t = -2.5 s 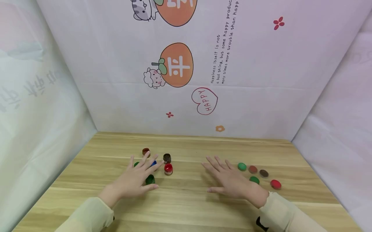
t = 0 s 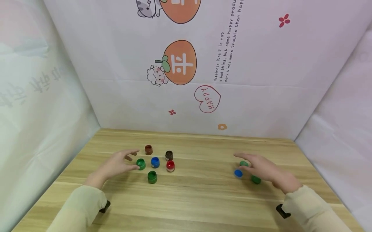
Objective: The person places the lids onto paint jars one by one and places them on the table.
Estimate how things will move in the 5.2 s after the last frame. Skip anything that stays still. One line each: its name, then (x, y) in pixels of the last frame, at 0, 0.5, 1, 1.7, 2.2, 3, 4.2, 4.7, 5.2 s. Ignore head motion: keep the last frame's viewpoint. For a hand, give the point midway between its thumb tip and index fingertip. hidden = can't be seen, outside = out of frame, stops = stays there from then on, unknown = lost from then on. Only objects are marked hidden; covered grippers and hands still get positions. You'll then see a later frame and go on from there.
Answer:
light green paint jar: (141, 164) (141, 164) (141, 164) (141, 164) (141, 163) (140, 161) (154, 159) (166, 159) (176, 160)
light green lid: (244, 164) (244, 164) (244, 164) (244, 164) (244, 164) (241, 162) (224, 159) (220, 158) (214, 156)
left hand: (143, 158) (143, 162) (144, 164) (145, 167) (145, 166) (145, 164) (159, 161) (170, 161) (180, 163)
right hand: (240, 161) (242, 164) (246, 164) (247, 166) (247, 165) (244, 163) (226, 161) (221, 161) (215, 159)

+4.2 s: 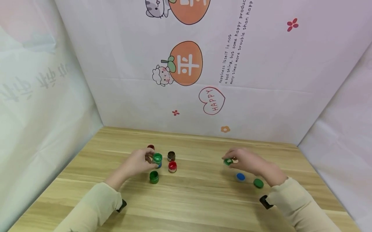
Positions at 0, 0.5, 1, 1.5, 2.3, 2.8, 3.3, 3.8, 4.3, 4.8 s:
light green paint jar: (158, 159) (170, 159) (179, 161) (185, 165) (192, 170) (193, 171) (194, 173) (195, 173) (194, 174) (195, 176)
light green lid: (228, 161) (224, 160) (217, 158) (209, 157) (197, 165) (197, 167) (197, 169) (197, 170) (197, 170) (198, 173)
left hand: (161, 161) (173, 162) (183, 164) (189, 167) (196, 170) (197, 171) (198, 173) (198, 174) stops
right hand: (229, 163) (224, 163) (218, 161) (210, 161) (200, 168) (199, 169) (199, 170) (199, 173) (200, 170) (201, 175)

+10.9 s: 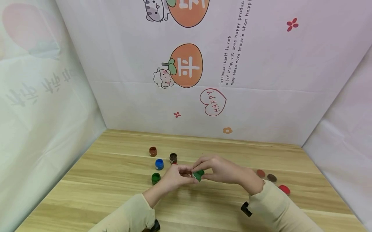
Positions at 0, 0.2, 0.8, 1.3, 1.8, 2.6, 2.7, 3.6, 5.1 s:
light green paint jar: (196, 177) (196, 177) (195, 177) (195, 176) (193, 174) (196, 170) (197, 169) (211, 164) (226, 165)
light green lid: (199, 173) (198, 174) (197, 174) (197, 173) (196, 171) (198, 168) (199, 166) (213, 162) (227, 162)
left hand: (201, 176) (201, 176) (199, 176) (198, 175) (197, 174) (200, 171) (199, 170) (181, 163) (158, 178)
right hand: (199, 176) (198, 175) (199, 176) (197, 175) (196, 173) (199, 169) (200, 168) (214, 163) (229, 164)

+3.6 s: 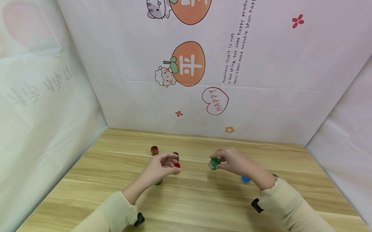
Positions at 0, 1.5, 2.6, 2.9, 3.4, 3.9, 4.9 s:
light green paint jar: (213, 164) (228, 165) stops
light green lid: (215, 162) (229, 162) stops
dark green paint jar: (159, 182) (159, 182) (157, 177) (158, 176) (161, 172) (165, 170) (175, 168)
left hand: (183, 163) (159, 177) (162, 180) (163, 178) (166, 175) (169, 173) (180, 170)
right hand: (216, 163) (231, 164) (232, 163) (235, 163) (249, 170) (264, 183) (266, 179)

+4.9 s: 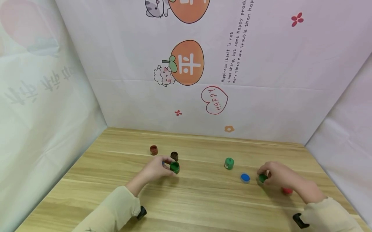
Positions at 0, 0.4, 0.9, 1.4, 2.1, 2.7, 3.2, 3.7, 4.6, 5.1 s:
dark green paint jar: (174, 168) (176, 168) (180, 168) (185, 169) (190, 170) (192, 171) (192, 171) stops
dark green lid: (263, 178) (257, 170) (241, 161) (224, 161) (205, 164) (198, 166) (196, 168) stops
left hand: (179, 170) (180, 170) (184, 170) (189, 170) (194, 172) (197, 172) stops
right hand: (265, 179) (259, 171) (242, 163) (226, 163) (207, 166) (200, 168) (199, 170) stops

